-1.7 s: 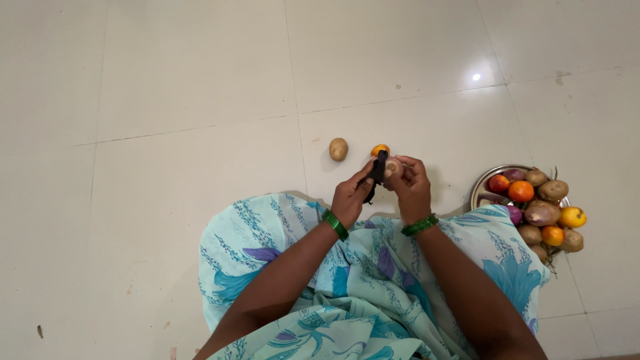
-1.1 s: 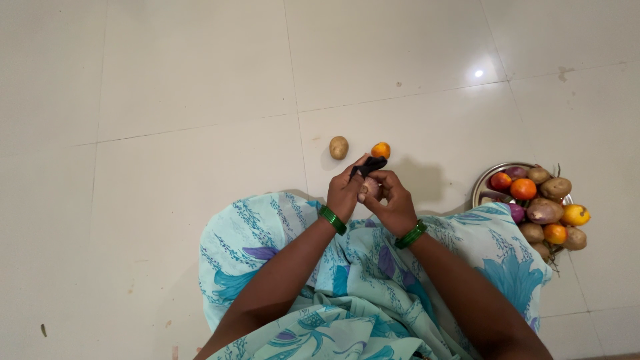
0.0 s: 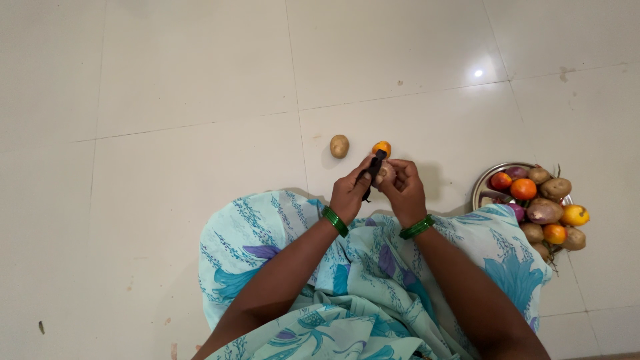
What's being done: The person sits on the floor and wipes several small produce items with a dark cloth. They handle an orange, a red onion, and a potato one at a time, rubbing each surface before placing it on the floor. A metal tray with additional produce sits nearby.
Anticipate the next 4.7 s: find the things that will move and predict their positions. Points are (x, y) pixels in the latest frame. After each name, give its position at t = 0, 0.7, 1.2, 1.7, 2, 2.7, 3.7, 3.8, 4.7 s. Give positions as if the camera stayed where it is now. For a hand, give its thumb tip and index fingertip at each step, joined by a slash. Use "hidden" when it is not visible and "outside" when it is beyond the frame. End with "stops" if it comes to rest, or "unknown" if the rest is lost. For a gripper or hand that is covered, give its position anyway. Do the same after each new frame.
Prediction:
red onion: (385, 173) (371, 187) (395, 166) (387, 172) (379, 180) (389, 169) (384, 174) (381, 176) (371, 187)
right hand: (381, 177)/(388, 162) (363, 195)/(371, 174) (392, 169)/(400, 156) (383, 175)/(391, 161) (374, 184)/(380, 170) (386, 173)/(394, 158) (380, 178)/(388, 164) (377, 181)/(385, 167) (363, 195)/(372, 174)

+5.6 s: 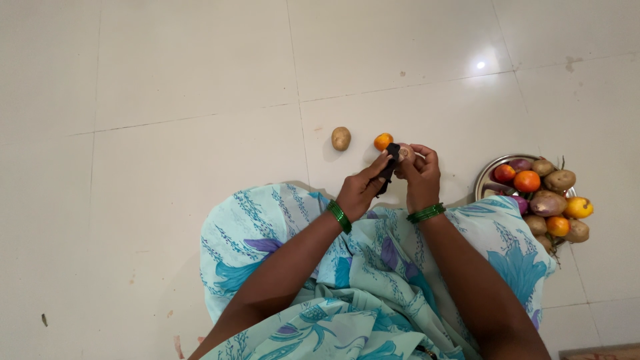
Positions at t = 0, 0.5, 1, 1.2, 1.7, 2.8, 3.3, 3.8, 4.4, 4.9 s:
red onion: (404, 156) (395, 162) (379, 174) (375, 180) (364, 184) (378, 166) (368, 179) (375, 169) (394, 155) (372, 173)
dark cloth: (388, 167) (384, 163) (374, 160) (372, 161) (363, 159) (364, 160) (367, 159) (370, 155) (376, 158) (368, 156)
left hand: (382, 179)/(389, 155) (378, 176)/(382, 152) (366, 170)/(374, 147) (368, 171)/(376, 151) (355, 157)/(364, 156) (368, 159)/(372, 145) (362, 157)/(372, 147) (366, 157)/(373, 143) (376, 164)/(377, 145) (368, 159)/(374, 143)
right hand: (405, 155)/(411, 148) (394, 160)/(400, 153) (373, 180)/(380, 164) (368, 183)/(374, 168) (354, 198)/(364, 167) (371, 177)/(388, 158) (362, 188)/(368, 166) (373, 174)/(380, 159) (399, 155)/(401, 148) (372, 176)/(374, 160)

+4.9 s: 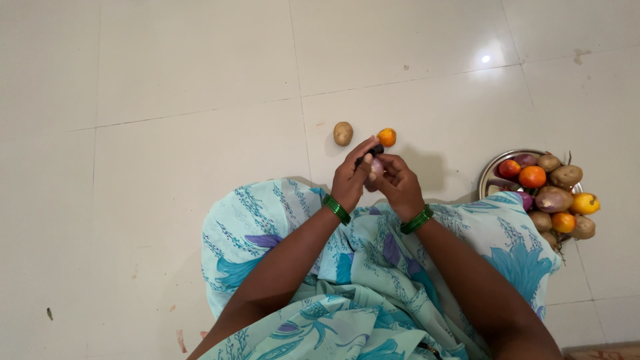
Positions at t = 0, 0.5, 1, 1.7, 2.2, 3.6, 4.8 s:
red onion: (374, 170) (370, 174) (399, 157) (377, 166) (370, 171) stops
dark cloth: (370, 153) (371, 153) (386, 159) (365, 158) (356, 168) (359, 160) (366, 159)
left hand: (370, 156)/(376, 140) (367, 151)/(377, 141) (384, 167)/(390, 147) (371, 157)/(362, 134) (360, 160)/(368, 152) (361, 155)/(372, 148) (365, 157)/(378, 150)
right hand: (374, 173)/(376, 157) (372, 178)/(372, 162) (413, 149)/(406, 146) (384, 163)/(381, 152) (364, 186)/(372, 159) (369, 178)/(372, 161) (375, 176)/(374, 163)

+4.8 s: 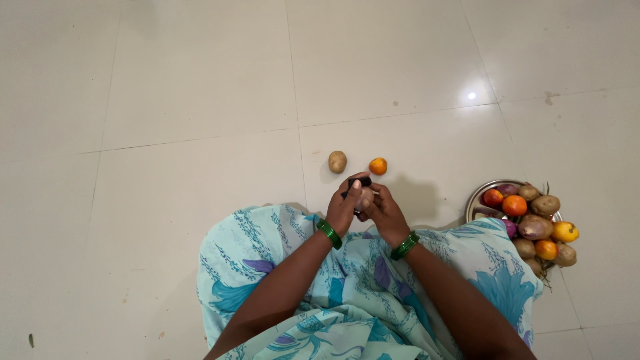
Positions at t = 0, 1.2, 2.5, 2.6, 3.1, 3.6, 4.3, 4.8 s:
red onion: (364, 198) (361, 200) (370, 196) (367, 198) (367, 200) (380, 188) (358, 210) (379, 190)
left hand: (356, 181)/(368, 175) (355, 181)/(360, 166) (362, 185)/(364, 168) (361, 183)/(365, 168) (361, 184)/(366, 170) (368, 188)/(370, 170) (353, 178)/(362, 174) (367, 186)/(370, 170)
right hand: (365, 199)/(364, 187) (362, 201)/(361, 189) (375, 191)/(372, 184) (370, 194)/(368, 187) (371, 194)/(368, 188) (389, 183)/(384, 178) (362, 200)/(355, 196) (393, 181)/(386, 182)

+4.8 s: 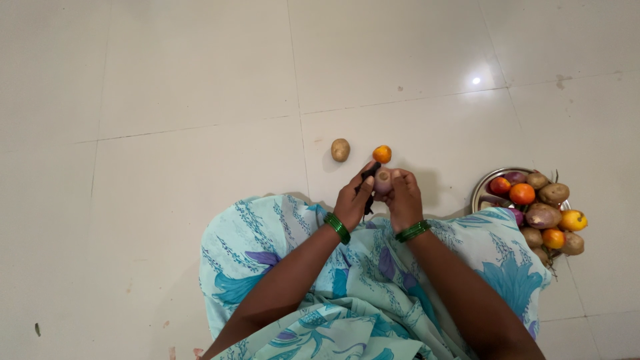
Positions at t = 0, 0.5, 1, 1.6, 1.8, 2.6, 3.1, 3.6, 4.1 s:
red onion: (383, 181) (386, 176) (362, 198) (379, 180) (392, 178) (363, 188) (356, 197) (383, 173) (382, 175)
dark cloth: (369, 178) (369, 178) (361, 175) (363, 174) (382, 181) (354, 173) (351, 170) (366, 187) (365, 189)
left hand: (371, 177)/(374, 160) (371, 178)/(371, 159) (359, 170)/(366, 162) (365, 176)/(366, 161) (380, 186)/(379, 163) (352, 166)/(353, 151) (343, 161)/(349, 152) (367, 176)/(367, 160) (366, 176)/(365, 161)
right hand: (398, 172)/(391, 173) (377, 182)/(389, 166) (357, 212)/(359, 183) (389, 176)/(388, 169) (397, 171)/(395, 166) (355, 204)/(364, 174) (349, 214)/(356, 182) (374, 184)/(388, 159) (372, 185)/(386, 160)

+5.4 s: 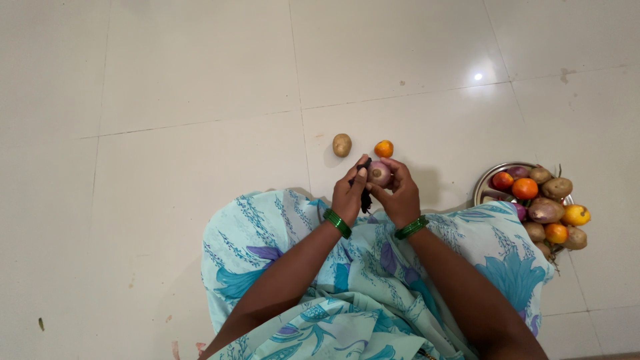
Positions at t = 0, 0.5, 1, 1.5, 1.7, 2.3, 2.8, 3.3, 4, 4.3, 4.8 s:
red onion: (378, 174) (382, 171) (390, 164) (443, 122) (423, 137) (423, 147) stops
dark cloth: (365, 185) (366, 185) (369, 181) (351, 172) (351, 172) (352, 176) (352, 173) (342, 167) (345, 172) stops
left hand: (362, 170)/(367, 155) (366, 171)/(367, 156) (368, 171)/(373, 159) (341, 155)/(353, 148) (341, 155)/(353, 149) (343, 157)/(356, 152) (344, 155)/(356, 151) (333, 151)/(343, 148) (336, 154)/(348, 152) stops
right hand: (368, 185)/(382, 160) (372, 181)/(387, 158) (384, 170)/(397, 152) (431, 123)/(454, 106) (413, 141)/(429, 127) (418, 150)/(427, 137) (415, 155)/(444, 132) (433, 129)/(447, 108) (505, 166)/(519, 168) (508, 173)/(515, 166) (507, 174)/(520, 173)

